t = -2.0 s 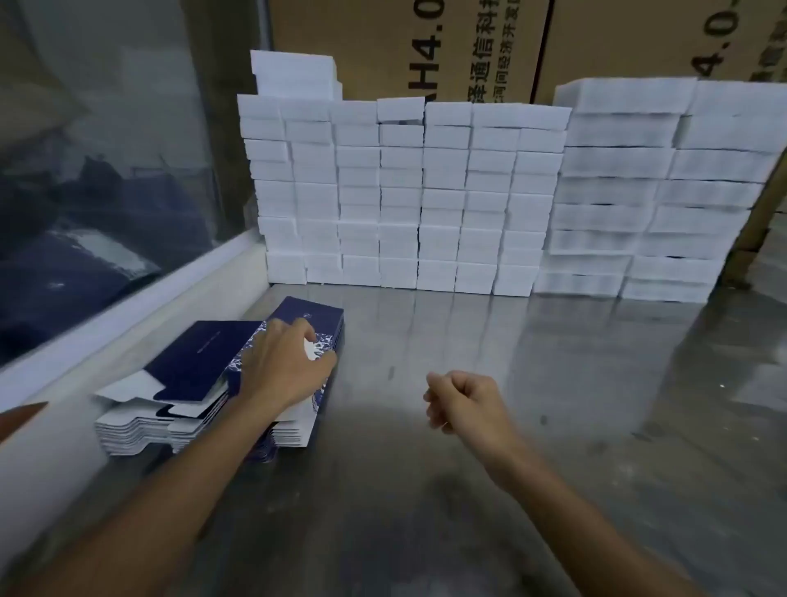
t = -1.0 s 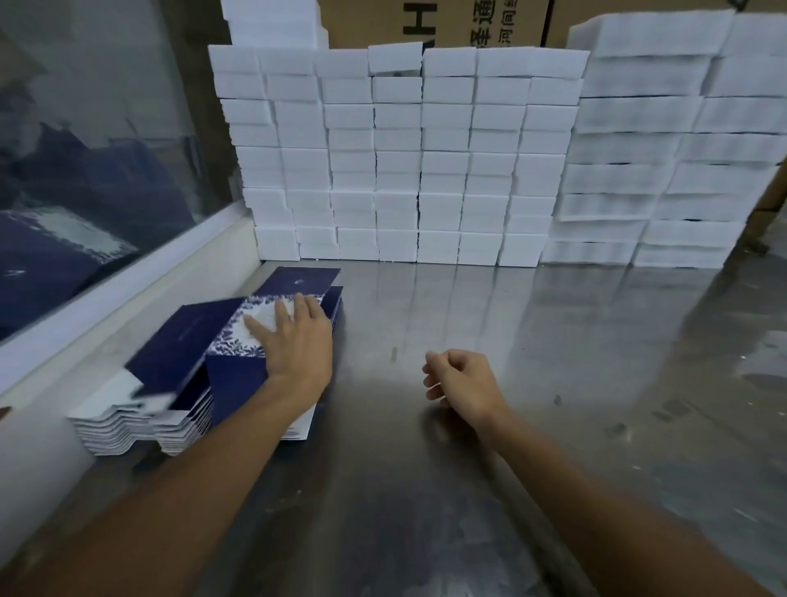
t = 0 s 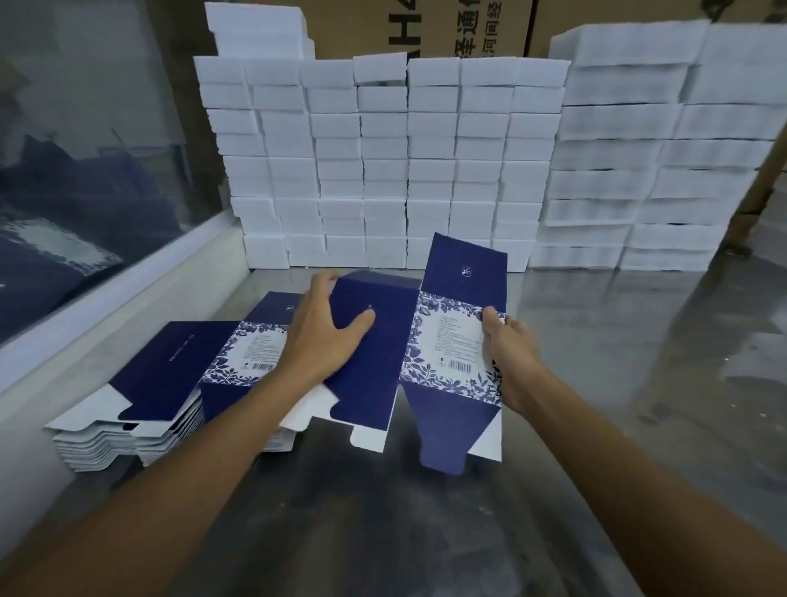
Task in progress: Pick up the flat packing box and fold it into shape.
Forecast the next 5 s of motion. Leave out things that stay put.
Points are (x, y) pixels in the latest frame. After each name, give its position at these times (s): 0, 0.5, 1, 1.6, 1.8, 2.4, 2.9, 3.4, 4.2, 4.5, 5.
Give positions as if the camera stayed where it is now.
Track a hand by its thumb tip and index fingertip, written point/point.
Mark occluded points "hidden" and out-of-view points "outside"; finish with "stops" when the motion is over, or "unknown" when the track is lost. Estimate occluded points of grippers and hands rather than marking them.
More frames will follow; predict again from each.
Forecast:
navy floral packing box: (408, 351) (405, 316) (377, 286) (414, 331) (414, 346) (415, 325) (412, 312) (404, 311) (415, 301) (423, 300) (413, 302)
left hand: (370, 311)/(348, 280) (325, 290)/(339, 293) (384, 291)/(407, 284) (381, 313)/(382, 314) (358, 341)/(354, 316) (422, 332)/(398, 289) (345, 292)/(355, 293) (345, 300)/(353, 298) (379, 313)/(378, 346) (393, 324)/(394, 346) (388, 330)/(396, 338)
right hand: (482, 312)/(468, 323) (481, 326)/(461, 310) (423, 305)/(408, 286) (482, 299)/(456, 302) (505, 320)/(473, 318) (431, 321)/(443, 279) (494, 294)/(506, 295) (439, 354)/(437, 328) (456, 325)/(477, 336) (418, 336)/(416, 374) (436, 326)/(433, 364)

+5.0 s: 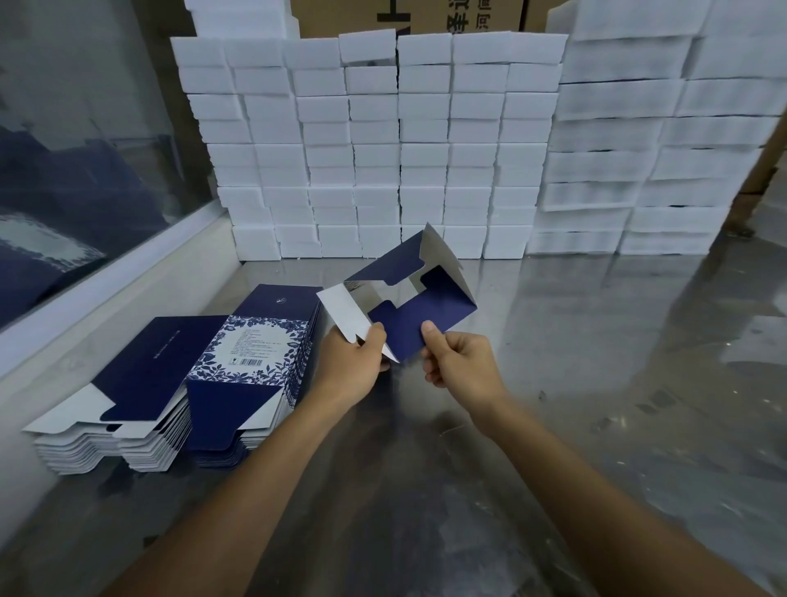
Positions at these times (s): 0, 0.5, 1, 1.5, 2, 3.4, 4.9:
navy floral packing box: (401, 295) (401, 299) (404, 312) (405, 319) stops
left hand: (376, 325)/(385, 334) (377, 330)/(382, 337) (368, 335)/(351, 283) (380, 288)/(374, 302) (388, 290)/(372, 316) (389, 304)/(374, 323) (376, 344)/(359, 359)
right hand: (425, 320)/(423, 360) (455, 309)/(451, 347) (459, 321)/(475, 332) (473, 296)/(446, 303) (449, 307)/(454, 318) (424, 322)/(450, 285) (425, 290)/(443, 325)

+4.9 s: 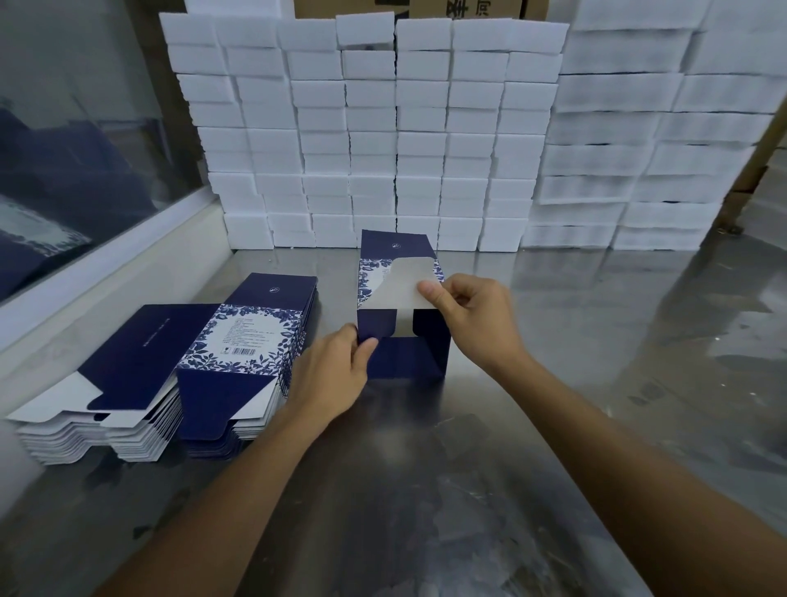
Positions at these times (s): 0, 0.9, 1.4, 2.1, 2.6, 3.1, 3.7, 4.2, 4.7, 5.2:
navy floral packing box: (401, 311) (403, 312) (404, 311) (400, 310) (401, 306) (405, 305) (409, 289) (418, 315) (413, 310) (403, 305)
left hand: (371, 335)/(353, 349) (369, 345)/(354, 337) (373, 311)/(376, 302) (373, 308)/(372, 309) (378, 318)/(373, 305) (393, 336)/(370, 290) (370, 287)/(363, 300) (381, 292)/(349, 265) (392, 316)/(357, 273) (388, 346)/(336, 268)
right hand: (421, 279)/(440, 315) (428, 285)/(427, 308) (429, 305)/(421, 300) (407, 310)/(412, 303) (434, 308)/(436, 288) (418, 336)/(436, 288) (449, 311)/(451, 308) (446, 341)/(463, 312) (463, 290)/(446, 307) (455, 267)/(464, 310)

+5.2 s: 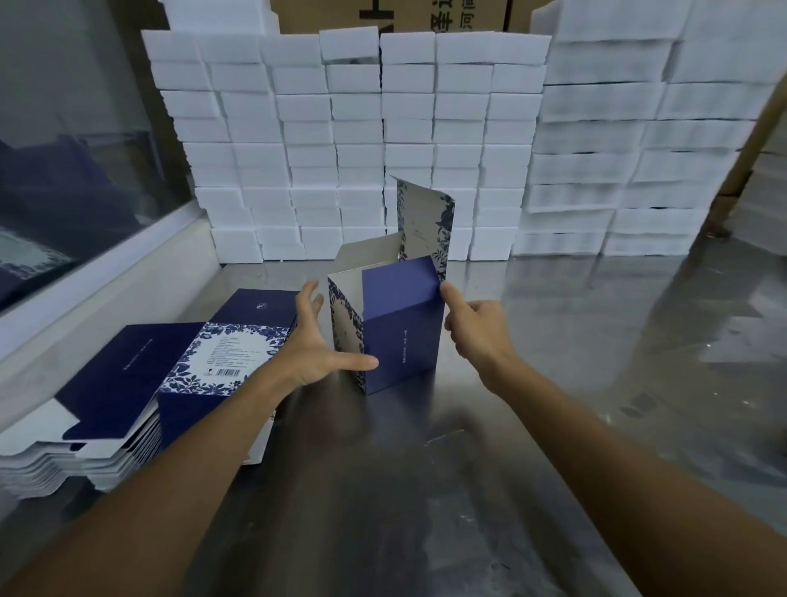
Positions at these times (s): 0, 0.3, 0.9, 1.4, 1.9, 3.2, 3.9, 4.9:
navy floral packing box: (391, 320) (391, 316) (386, 320) (387, 322) (406, 320) (390, 337) (392, 341) (400, 342)
left hand: (377, 363)/(324, 283) (393, 359)/(328, 275) (416, 352)/(329, 290) (429, 356)/(338, 300) (370, 266)/(372, 255) (348, 299)/(333, 307) (354, 297)/(336, 318) (342, 277)/(331, 283)
right hand: (443, 280)/(453, 324) (438, 276)/(453, 306) (425, 289)/(431, 318) (419, 307)/(443, 316) (419, 303)/(423, 272) (419, 290)/(429, 298) (434, 282)/(442, 264) (424, 339)/(461, 293)

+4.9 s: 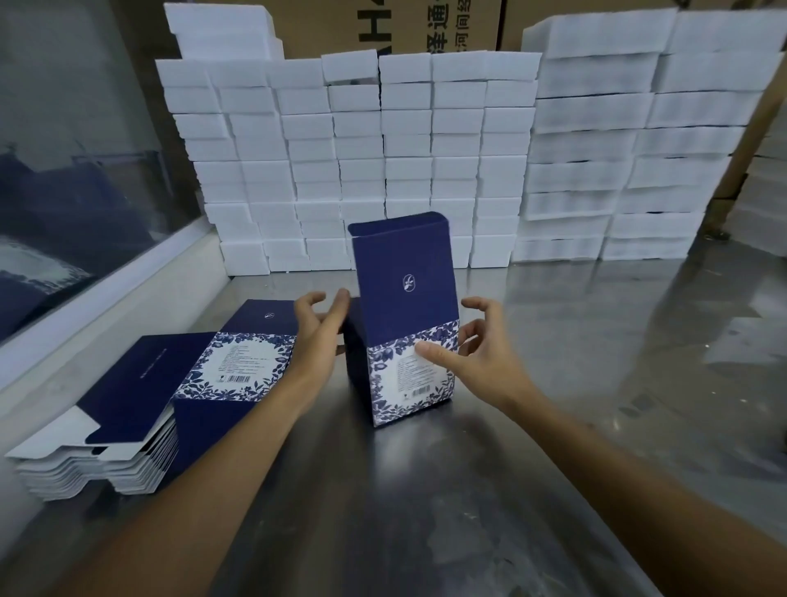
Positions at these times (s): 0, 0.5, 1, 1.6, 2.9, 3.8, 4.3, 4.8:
navy floral packing box: (401, 348) (390, 345) (386, 341) (385, 341) (396, 346) (408, 336) stops
left hand: (344, 287)/(334, 294) (355, 323)/(343, 302) (355, 334)/(353, 324) (352, 337)/(352, 323) (348, 314)/(358, 310) (380, 328)/(384, 318) stops
right hand: (423, 344)/(459, 300) (425, 309)/(440, 308) (378, 336)/(376, 325) (403, 327)/(402, 322) (431, 309)/(415, 318) (400, 328)/(395, 323) (424, 326)/(420, 317) (458, 329)/(447, 310)

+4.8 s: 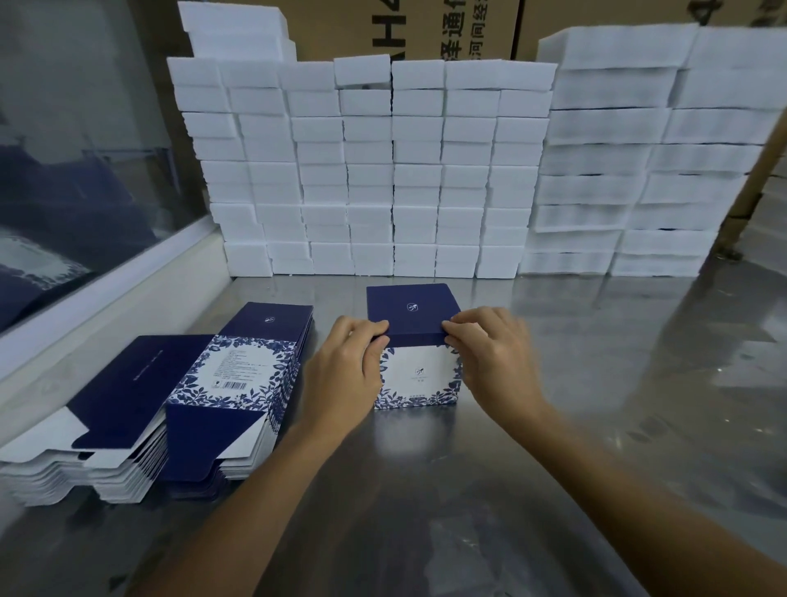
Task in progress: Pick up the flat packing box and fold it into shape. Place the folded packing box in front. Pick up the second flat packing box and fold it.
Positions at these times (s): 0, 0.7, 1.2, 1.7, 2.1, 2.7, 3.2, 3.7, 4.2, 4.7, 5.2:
navy floral packing box: (414, 345) (346, 280) (310, 262) stops
navy floral packing box: (184, 385) (184, 385) (184, 385) (184, 385) (184, 385) (187, 383) (263, 335) (361, 371) (388, 362) (400, 368) (375, 334)
left hand: (381, 337)/(384, 324) (289, 358)/(274, 342) (288, 357)/(273, 338) (275, 354)/(258, 333) (285, 359)/(266, 343) (278, 370)/(280, 318) (367, 361)/(380, 300) (392, 340)/(380, 312) (329, 335)/(308, 319) (338, 344)/(349, 353) (351, 314)/(389, 314)
right hand: (463, 343)/(452, 323) (358, 296)/(355, 254) (324, 278)/(319, 240) (353, 340)/(354, 338) (460, 369)/(460, 363) (470, 376)/(467, 374) (413, 323)/(385, 337) (445, 319)/(421, 328) (461, 349)/(447, 343) (469, 337)/(448, 348) (398, 339)/(393, 317)

